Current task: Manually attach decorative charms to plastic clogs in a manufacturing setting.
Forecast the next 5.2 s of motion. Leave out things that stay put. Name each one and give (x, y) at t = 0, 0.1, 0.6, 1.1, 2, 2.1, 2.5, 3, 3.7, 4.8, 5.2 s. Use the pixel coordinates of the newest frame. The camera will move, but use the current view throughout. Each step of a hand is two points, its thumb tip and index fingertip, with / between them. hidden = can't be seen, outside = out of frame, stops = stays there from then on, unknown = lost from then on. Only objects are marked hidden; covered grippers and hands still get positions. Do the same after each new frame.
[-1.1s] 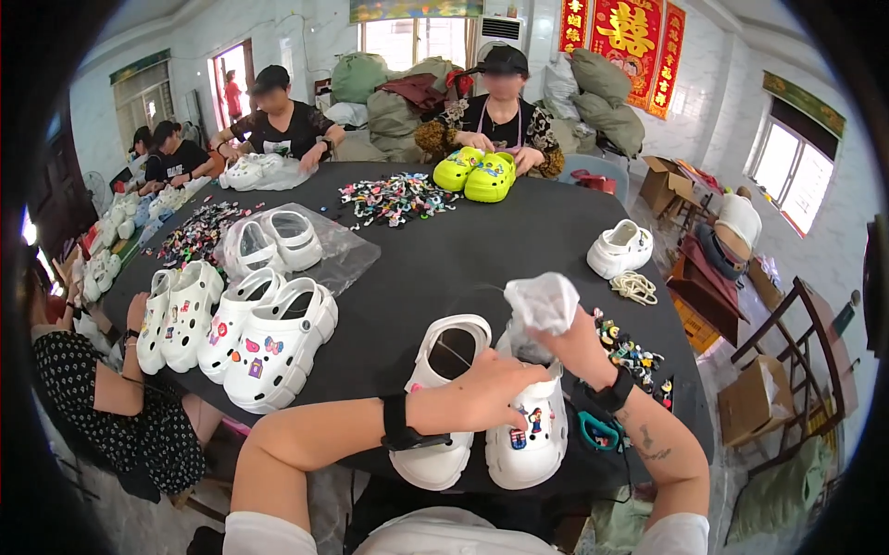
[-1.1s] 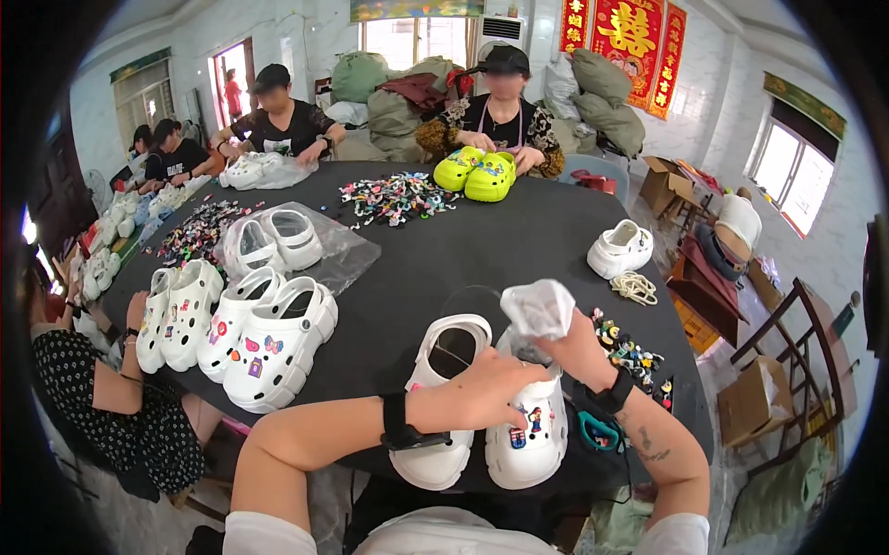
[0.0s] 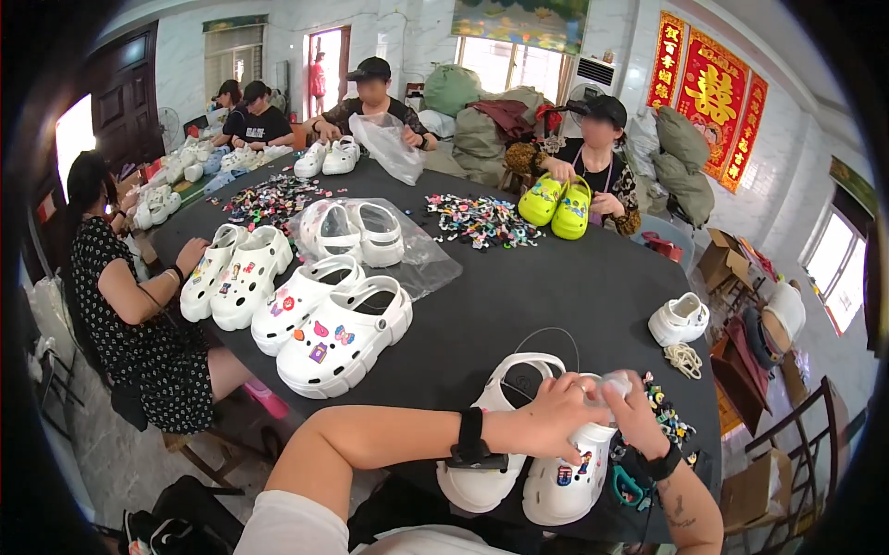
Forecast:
white clog with cartoon figure charms: (571, 465) (571, 464) (566, 467) (568, 465) (570, 456) (568, 454) (560, 459) (563, 457) (554, 446) stops
left hand: (571, 463)/(602, 428) (568, 464)/(600, 422) (571, 457)/(601, 397) (567, 449)/(599, 390) (477, 479)/(469, 429) (477, 479)/(468, 429) (474, 478)/(466, 428) (468, 458)/(480, 412) (557, 443)/(568, 408) (564, 435)/(556, 410) (536, 445)/(555, 425)
right hand: (599, 404)/(597, 386) (604, 413)/(629, 371) (586, 464)/(590, 424) (584, 461)/(591, 417) (570, 454)/(572, 447) (566, 458)/(569, 447) (572, 417)/(572, 412) (576, 508)/(624, 443) (520, 520)/(592, 446) (580, 483)/(595, 448) (596, 484)/(603, 453)

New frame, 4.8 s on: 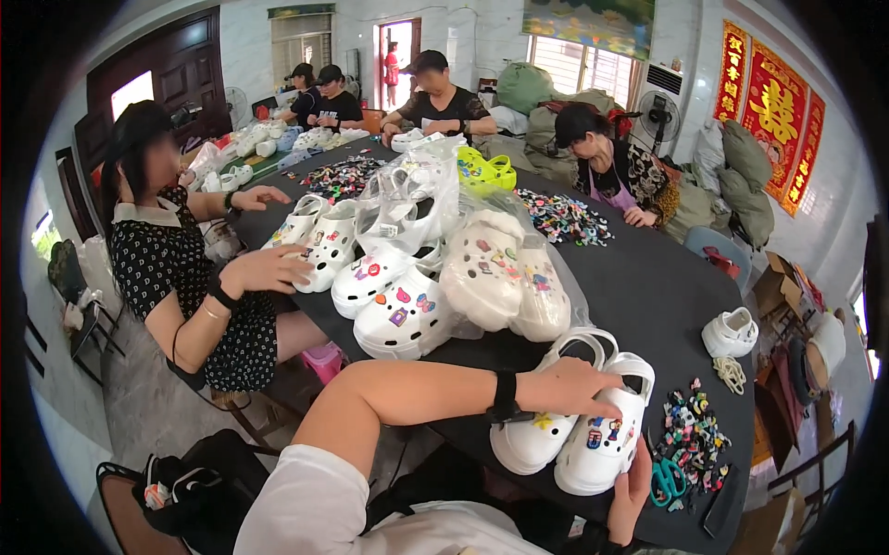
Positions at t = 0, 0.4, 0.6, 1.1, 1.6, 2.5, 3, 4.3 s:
white clog with cartoon figure charms: (606, 429) (609, 433) (604, 457) (424, 250) (317, 232) (307, 239) stops
white clog with star and cup charms: (545, 416) (546, 416) (529, 428) (338, 265) (274, 220) (289, 227) stops
bagged pair of cream clogs: (504, 275) (504, 275) (504, 275) (504, 275) (504, 275) (504, 275) (533, 296) (582, 417)
left hand: (617, 418)/(612, 395) (592, 423)/(611, 406) (568, 438)/(582, 430) (356, 231)/(362, 210) (288, 215)/(293, 206) (467, 201)/(464, 162) (569, 235)/(562, 233) (501, 420)/(506, 375)
right hand: (622, 471)/(640, 441) (637, 474)/(646, 446) (649, 479)/(652, 454) (637, 474)/(642, 448) (626, 469)/(636, 446) (608, 472)/(625, 450) (596, 474)/(601, 463) (666, 410)/(667, 399)

